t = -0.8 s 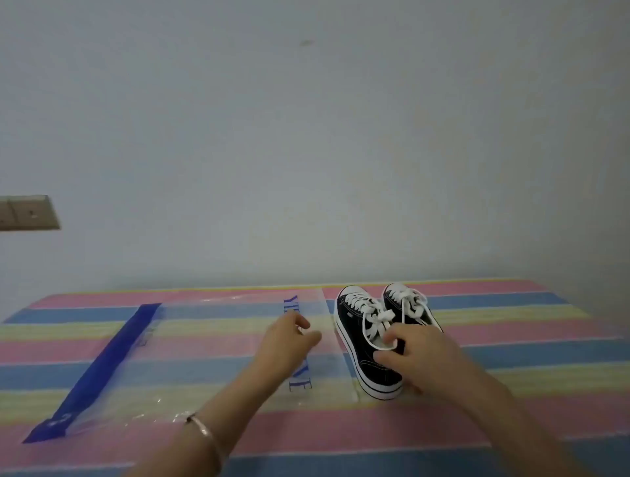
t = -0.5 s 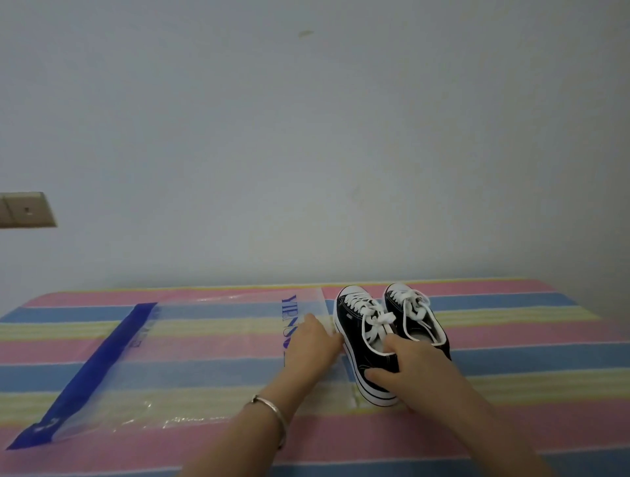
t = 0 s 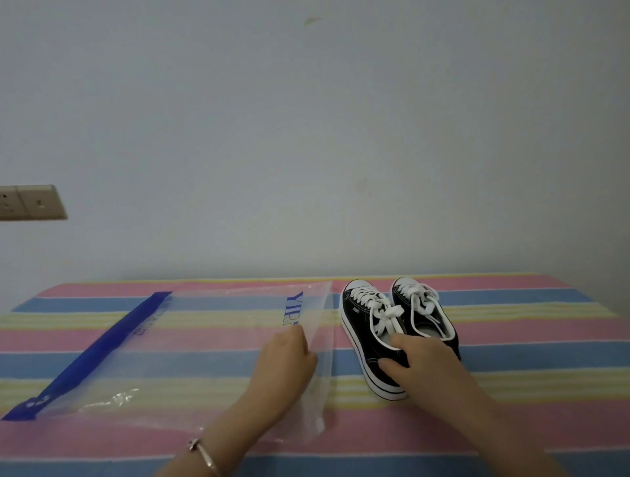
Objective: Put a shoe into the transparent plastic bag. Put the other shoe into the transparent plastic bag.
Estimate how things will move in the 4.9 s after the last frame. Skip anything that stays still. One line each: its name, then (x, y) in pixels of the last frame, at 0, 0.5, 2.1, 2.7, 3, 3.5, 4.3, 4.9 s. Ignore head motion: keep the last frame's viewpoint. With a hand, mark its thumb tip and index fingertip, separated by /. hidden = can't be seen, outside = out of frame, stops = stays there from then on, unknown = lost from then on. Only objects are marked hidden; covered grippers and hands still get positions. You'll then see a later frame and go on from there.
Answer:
transparent plastic bag with blue print: (202, 349) (183, 361) (266, 343) (269, 353) (268, 353) (265, 355) (267, 338) (262, 344)
black sneaker with white laces: (374, 336) (379, 362) (228, 342) (223, 344) stops
black sneaker with white laces: (424, 315) (424, 315) (424, 315) (433, 350) (452, 376) hidden (302, 320) (290, 312)
left hand: (301, 349)/(301, 354) (271, 350)/(269, 366) (312, 330)/(311, 343) (318, 330)/(314, 332) (313, 330)/(311, 345) (314, 330)/(312, 347) (312, 348)/(321, 350) (321, 384)/(324, 378)
right hand: (379, 351)/(394, 356) (420, 376)/(444, 380) (305, 363)/(296, 347) (421, 354)/(433, 345) (432, 351)/(453, 360) (478, 398)/(517, 439) (329, 338)/(319, 325) (335, 338)/(322, 318)

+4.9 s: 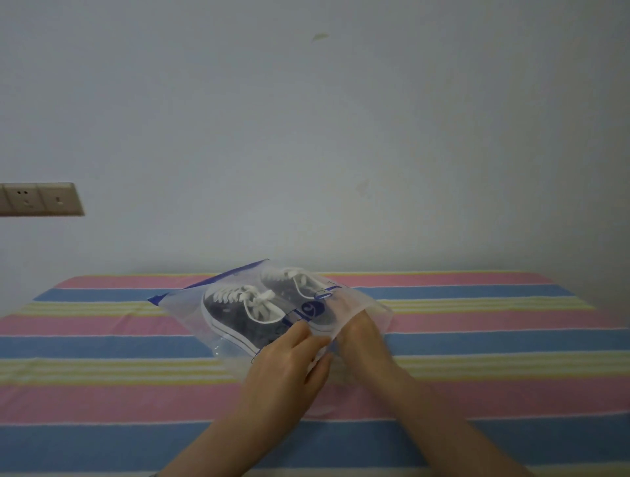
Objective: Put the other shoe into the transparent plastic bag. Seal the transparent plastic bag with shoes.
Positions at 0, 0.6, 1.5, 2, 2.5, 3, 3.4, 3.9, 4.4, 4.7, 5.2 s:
transparent plastic bag with blue print: (279, 320) (274, 327) (271, 330) (270, 330) (270, 329) (268, 325) (269, 324) (267, 324) (269, 324) (269, 324) (280, 316)
black sneaker with white laces: (245, 316) (245, 316) (245, 316) (245, 316) (245, 316) (245, 316) (245, 316) (245, 316) (245, 316) (245, 316) (269, 315)
black sneaker with white laces: (300, 295) (299, 298) (299, 298) (299, 298) (299, 298) (299, 298) (299, 298) (299, 298) (299, 298) (299, 298) (310, 285)
left hand: (330, 351)/(333, 348) (266, 414)/(288, 387) (288, 409)/(284, 414) (284, 409)/(273, 424) (294, 405)/(284, 419) (289, 410)/(269, 428) (292, 409)/(275, 427) (291, 408)/(270, 429) (288, 410)/(271, 429) (296, 409)/(278, 425) (282, 388)/(276, 377)
right hand: (339, 322)/(327, 305) (310, 418)/(300, 448) (289, 405)/(293, 433) (292, 404)/(296, 424) (294, 400)/(298, 421) (330, 370)/(334, 382) (354, 348)/(357, 357) (376, 324)/(377, 329) (388, 312)/(391, 318) (370, 315)/(367, 337) (378, 318)/(375, 325)

